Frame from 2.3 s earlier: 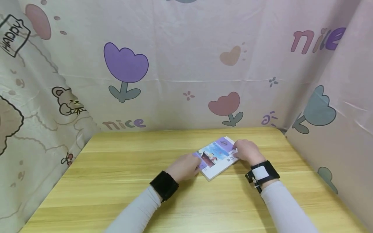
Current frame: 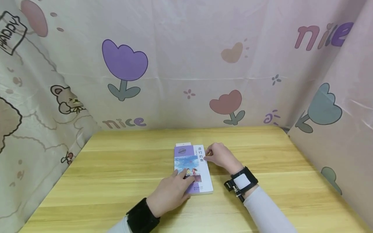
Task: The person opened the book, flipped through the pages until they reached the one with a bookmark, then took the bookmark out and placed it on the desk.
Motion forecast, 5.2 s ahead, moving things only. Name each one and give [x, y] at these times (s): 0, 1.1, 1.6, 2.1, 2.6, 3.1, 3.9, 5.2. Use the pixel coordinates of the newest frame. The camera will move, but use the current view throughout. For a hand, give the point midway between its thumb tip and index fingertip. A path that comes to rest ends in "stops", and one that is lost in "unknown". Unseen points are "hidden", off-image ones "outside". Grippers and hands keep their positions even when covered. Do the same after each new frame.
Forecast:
left hand: [190, 190] [193, 189] [188, 185] [188, 189] [189, 186] [190, 184] [188, 173] [180, 154]
right hand: [201, 159] [206, 163] [207, 162] [207, 162] [207, 162] [208, 159] [205, 150] [183, 159]

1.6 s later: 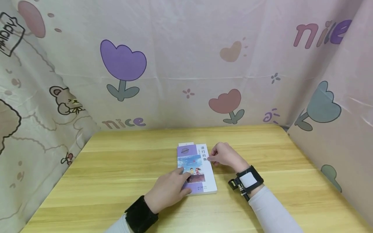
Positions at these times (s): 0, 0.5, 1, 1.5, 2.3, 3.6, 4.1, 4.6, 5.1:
paperback book with purple and white cover: [196, 168] [196, 168] [196, 167] [197, 166] [196, 165] [195, 167] [192, 167] [187, 166] [185, 166]
left hand: [188, 185] [188, 188] [188, 186] [190, 184] [188, 173] [179, 154] [171, 152] [168, 158] [167, 160]
right hand: [206, 162] [206, 162] [207, 161] [208, 158] [205, 150] [182, 159] [178, 166] [177, 168] [180, 164]

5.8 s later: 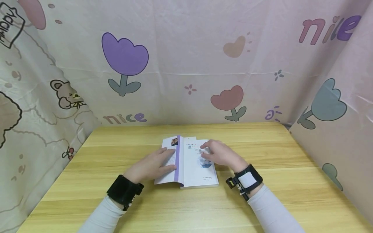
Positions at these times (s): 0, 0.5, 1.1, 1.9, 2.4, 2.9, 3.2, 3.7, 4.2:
right hand: [197, 154] [204, 156] [204, 152] [205, 152] [206, 153] [208, 152] [208, 149] [204, 144] [195, 148]

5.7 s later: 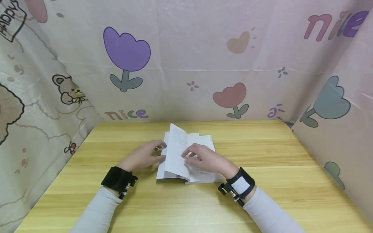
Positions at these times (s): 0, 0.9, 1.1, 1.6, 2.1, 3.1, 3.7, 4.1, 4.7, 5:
left hand: [162, 154] [160, 141] [168, 148] [170, 156] [171, 159] [172, 163] stops
right hand: [181, 160] [177, 166] [176, 167] [176, 167] [178, 168] [211, 157] [209, 149] stops

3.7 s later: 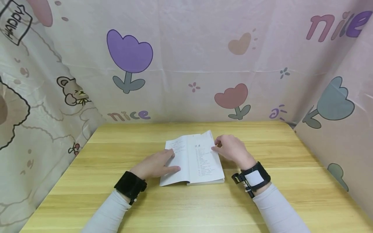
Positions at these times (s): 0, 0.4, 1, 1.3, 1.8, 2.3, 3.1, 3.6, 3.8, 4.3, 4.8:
left hand: [173, 164] [173, 164] [173, 164] [173, 164] [173, 164] [172, 165] [172, 162] [170, 159] [168, 157] [168, 144] [173, 146]
right hand: [210, 150] [210, 150] [211, 150] [210, 148] [211, 146] [210, 144] [201, 146] [193, 152] [190, 154] [186, 158] [180, 164]

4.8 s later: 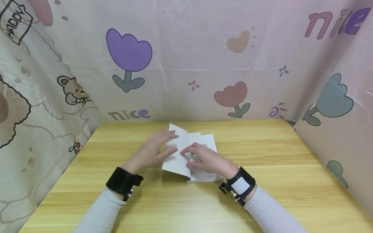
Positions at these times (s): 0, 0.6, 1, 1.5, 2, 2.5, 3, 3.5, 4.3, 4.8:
left hand: [172, 144] [171, 155] [172, 157] [175, 162] [174, 163] [174, 163] [174, 163] [173, 163] [171, 163] [170, 162]
right hand: [180, 162] [179, 167] [180, 169] [191, 159] [209, 156] [212, 156] [208, 150] [210, 149] [209, 141] [199, 141]

